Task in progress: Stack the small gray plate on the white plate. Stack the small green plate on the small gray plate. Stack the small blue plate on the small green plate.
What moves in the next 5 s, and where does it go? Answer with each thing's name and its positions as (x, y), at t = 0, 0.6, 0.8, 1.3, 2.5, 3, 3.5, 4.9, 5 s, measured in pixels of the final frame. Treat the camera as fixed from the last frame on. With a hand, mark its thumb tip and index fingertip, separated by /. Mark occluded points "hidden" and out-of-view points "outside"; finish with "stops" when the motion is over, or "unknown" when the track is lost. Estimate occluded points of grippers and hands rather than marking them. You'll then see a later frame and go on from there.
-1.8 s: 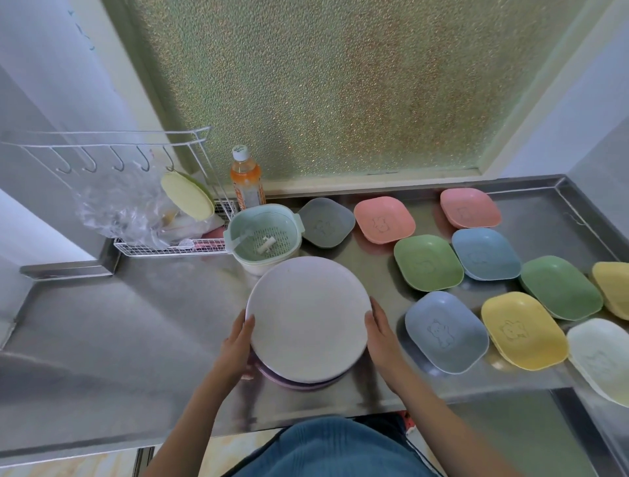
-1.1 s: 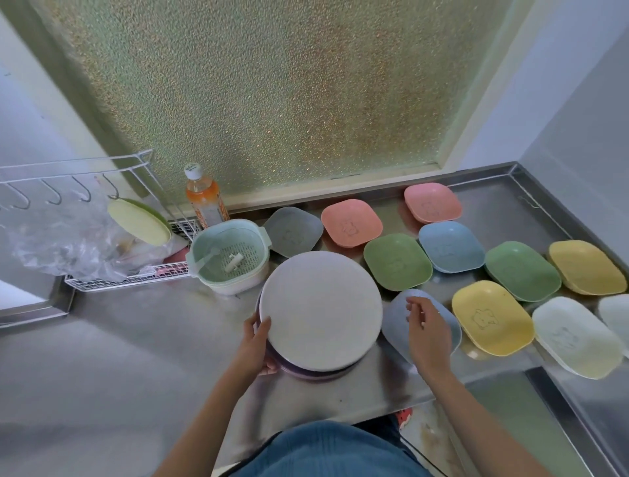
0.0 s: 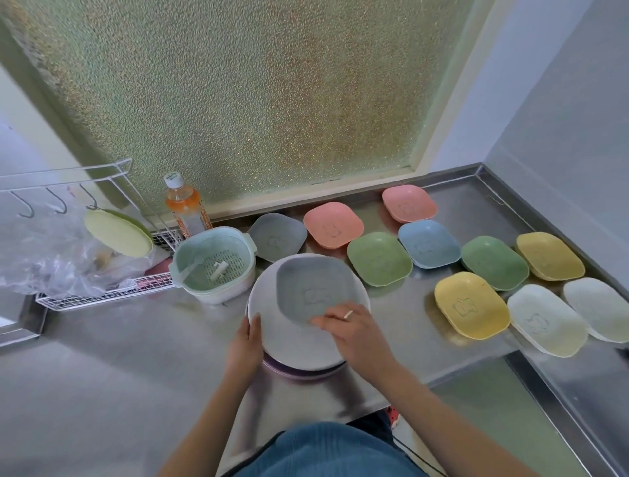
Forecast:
small gray square plate: (316, 291) (306, 308) (306, 308) (306, 308) hidden hidden hidden hidden hidden
small green square plate: (379, 259) (379, 259) (379, 259) (382, 268) (319, 301) (319, 301) (319, 301) hidden hidden
small blue square plate: (429, 244) (429, 244) (429, 244) (429, 244) (429, 244) (411, 256) (311, 269) (313, 303) (313, 303)
small yellow square plate: (472, 305) (472, 305) (472, 305) (472, 305) (472, 305) (472, 305) (472, 305) (414, 281) (383, 258)
left hand: (257, 312)/(262, 312) (263, 316)/(257, 306) (270, 318)/(256, 306) (275, 321)/(277, 323) (276, 315)/(285, 329) (276, 316)/(282, 334) (273, 314)/(265, 300) (281, 317)/(267, 293) (280, 317)/(268, 293)
right hand: (335, 325)/(314, 316) (388, 309)/(386, 281) (388, 318)/(379, 283) (381, 294)/(377, 296) (388, 275)/(390, 247) (401, 278)/(396, 271) (341, 297)/(334, 292) (414, 311)/(399, 293) (384, 301)/(369, 284)

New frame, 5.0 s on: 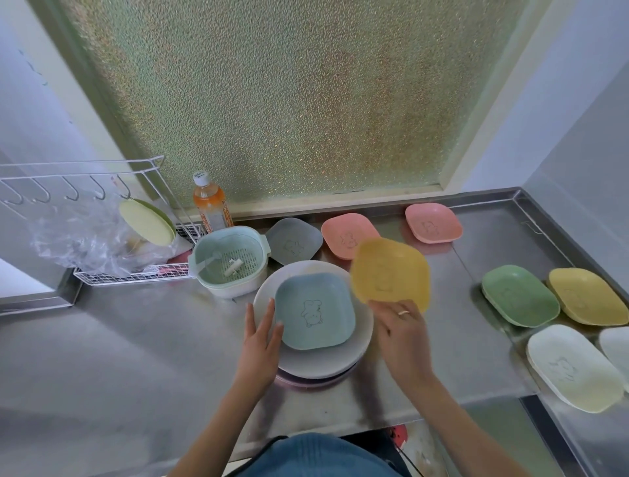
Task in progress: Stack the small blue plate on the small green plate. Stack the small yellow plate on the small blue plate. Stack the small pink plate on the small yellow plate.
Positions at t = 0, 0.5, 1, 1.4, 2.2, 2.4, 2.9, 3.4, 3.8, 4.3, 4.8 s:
small yellow square plate: (390, 275) (314, 310) (313, 311) (315, 310) (315, 310) (315, 310) hidden hidden hidden hidden hidden
small pink square plate: (349, 234) (349, 234) (349, 234) (349, 234) (353, 236) (353, 243) (314, 306) stops
small gray square plate: (294, 240) (294, 240) (294, 240) (294, 240) (294, 240) (294, 240) (294, 240) (294, 240) (294, 240) (301, 242) (306, 230)
left hand: (280, 320)/(272, 294) (271, 316)/(272, 298) (277, 320)/(271, 297) (262, 326)/(263, 313) (260, 324)/(261, 313) (259, 326)/(262, 314) (264, 321)/(256, 306) (279, 311)/(275, 300) (276, 312)/(281, 313) (276, 311)/(282, 312) (280, 308)/(286, 314)
right hand: (385, 319)/(372, 299) (313, 347)/(298, 341) (331, 322)/(334, 294) (361, 278)/(360, 261) (358, 247)/(355, 248) (343, 266)/(342, 268) (299, 348)/(296, 341) (323, 297)/(319, 297) (334, 254)/(316, 243) (324, 262)/(315, 261) (321, 253)/(318, 255)

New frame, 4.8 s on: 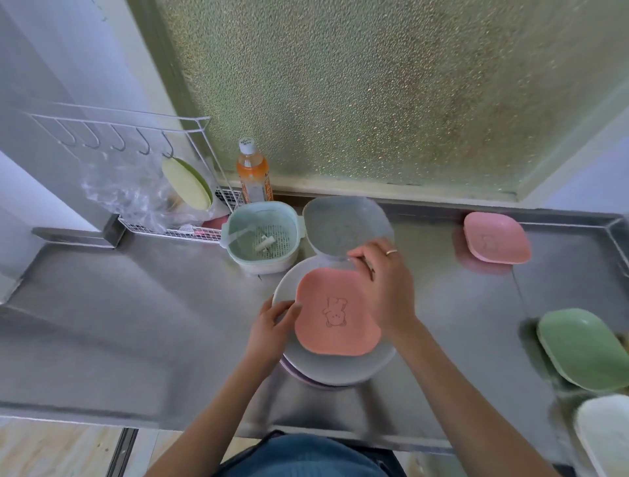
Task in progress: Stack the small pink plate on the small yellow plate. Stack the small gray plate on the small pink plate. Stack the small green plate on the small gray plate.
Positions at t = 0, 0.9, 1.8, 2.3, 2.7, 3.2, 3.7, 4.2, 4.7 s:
large round white plate: (335, 368) (335, 368) (393, 341) (434, 340) stops
large round purple plate: (311, 383) (311, 383) (378, 360) (415, 359) stops
small gray square plate: (347, 227) (338, 311) (410, 291) (438, 289) (438, 289) hidden hidden hidden hidden
small green square plate: (584, 349) (584, 349) (584, 349) (591, 351) (570, 303) (446, 288) stops
small pink square plate: (497, 238) (497, 238) (497, 238) (497, 238) (497, 238) (497, 238) (497, 238) (499, 247) (521, 237)
left hand: (302, 303)/(308, 309) (294, 301)/(306, 310) (365, 282)/(337, 263) (393, 287)/(373, 265) (393, 294)/(371, 265) (397, 281)/(399, 273) (414, 280)/(403, 259) (409, 282)/(399, 260) (406, 282)/(396, 265)
right hand: (358, 256)/(354, 258) (366, 341)/(358, 336) (460, 312)/(466, 296) (544, 333)/(559, 324) (562, 326)/(552, 321) (463, 330)/(442, 316) (514, 277)/(515, 252) (501, 278)/(493, 272) (532, 272)/(526, 267)

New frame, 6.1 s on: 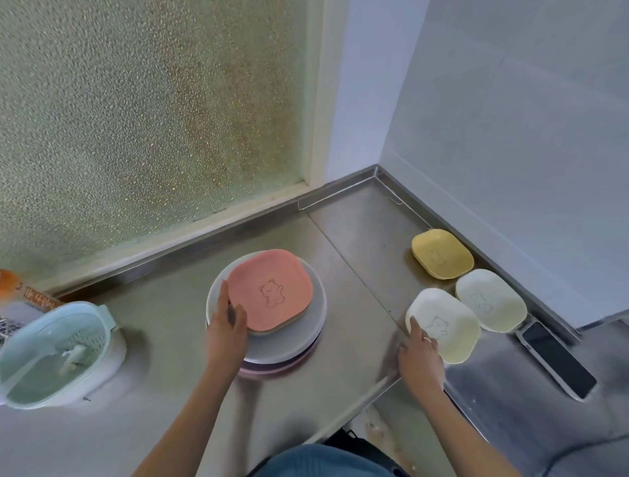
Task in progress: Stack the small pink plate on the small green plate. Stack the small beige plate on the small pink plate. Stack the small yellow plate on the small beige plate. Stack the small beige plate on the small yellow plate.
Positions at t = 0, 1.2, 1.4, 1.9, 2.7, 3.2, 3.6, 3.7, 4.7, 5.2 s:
small beige square plate: (444, 325) (269, 289) (269, 290) (270, 290) (270, 290) hidden hidden hidden hidden hidden
small yellow square plate: (442, 254) (442, 254) (442, 254) (442, 254) (358, 239) (273, 289) stops
small beige square plate: (490, 300) (490, 300) (490, 300) (490, 300) (490, 300) (490, 300) (490, 300) (490, 300) (490, 300) (471, 307)
left hand: (240, 306)/(226, 280) (240, 300)/(232, 284) (240, 310)/(220, 284) (240, 313)/(223, 282) (242, 308)/(224, 281) (231, 299)/(229, 285) (238, 307)/(226, 285) (238, 308)/(227, 284) (230, 305)/(221, 292) (232, 311)/(239, 294)
right hand: (405, 346)/(416, 316) (314, 294)/(304, 302) (317, 292)/(306, 300) (387, 272)/(374, 249) (371, 267)/(361, 260) (300, 316)/(283, 314) (296, 308)/(301, 259) (295, 300)/(303, 258) (412, 287)/(426, 266) (444, 325)/(449, 291)

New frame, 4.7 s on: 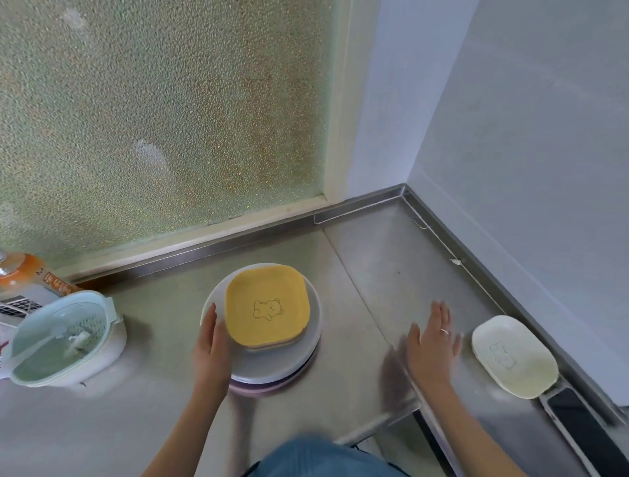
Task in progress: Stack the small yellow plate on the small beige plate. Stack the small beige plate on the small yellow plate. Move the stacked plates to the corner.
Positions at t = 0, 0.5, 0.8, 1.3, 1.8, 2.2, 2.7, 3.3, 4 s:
small beige square plate: (514, 356) (493, 356) (437, 320) (266, 297) (265, 305) (268, 304) (267, 304) (260, 305) (264, 309)
left hand: (219, 317)/(214, 301) (219, 323)/(231, 306) (221, 322)/(232, 309) (219, 315)/(231, 302) (229, 306)/(226, 286) (217, 307)/(215, 289) (210, 338)/(211, 312) (221, 308)/(210, 282) (207, 326)/(208, 315)
right hand: (418, 325)/(437, 303) (452, 373)/(463, 335) (414, 333)/(410, 311) (259, 344)/(234, 317) (287, 296)/(292, 267) (308, 284)/(319, 263) (300, 292)/(300, 276) (295, 287)/(309, 265) (322, 323)/(328, 311)

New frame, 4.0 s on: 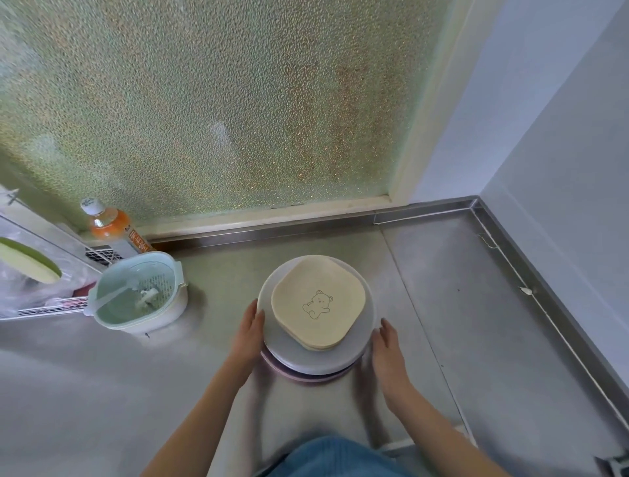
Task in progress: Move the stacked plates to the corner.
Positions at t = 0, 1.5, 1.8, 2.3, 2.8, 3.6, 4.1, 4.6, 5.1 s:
large round white plate: (316, 359) (472, 256) (473, 256) (470, 258) (467, 258) (479, 256) (479, 256) (468, 260) (477, 256)
large round purple plate: (310, 377) (473, 266) (477, 266) (477, 266) (477, 266) (477, 266) (477, 266) (466, 273) (471, 270)
small beige square plate: (318, 302) (479, 221) (484, 221) (480, 223) (478, 224) (484, 221) (482, 220) (477, 225) (485, 217)
left hand: (263, 308)/(264, 296) (464, 259)/(429, 232) (475, 259)/(441, 233) (436, 229)/(434, 215) (431, 237)/(427, 218) (452, 243)/(450, 213) (449, 247)/(440, 219) (427, 250)/(420, 235) (469, 216)/(453, 195)
right hand: (375, 328)/(381, 316) (502, 251)/(512, 239) (506, 253)/(512, 239) (514, 242)/(515, 230) (519, 236)/(513, 226) (532, 228)/(512, 221) (539, 227)/(521, 219) (507, 261)/(509, 248) (531, 219)/(531, 207)

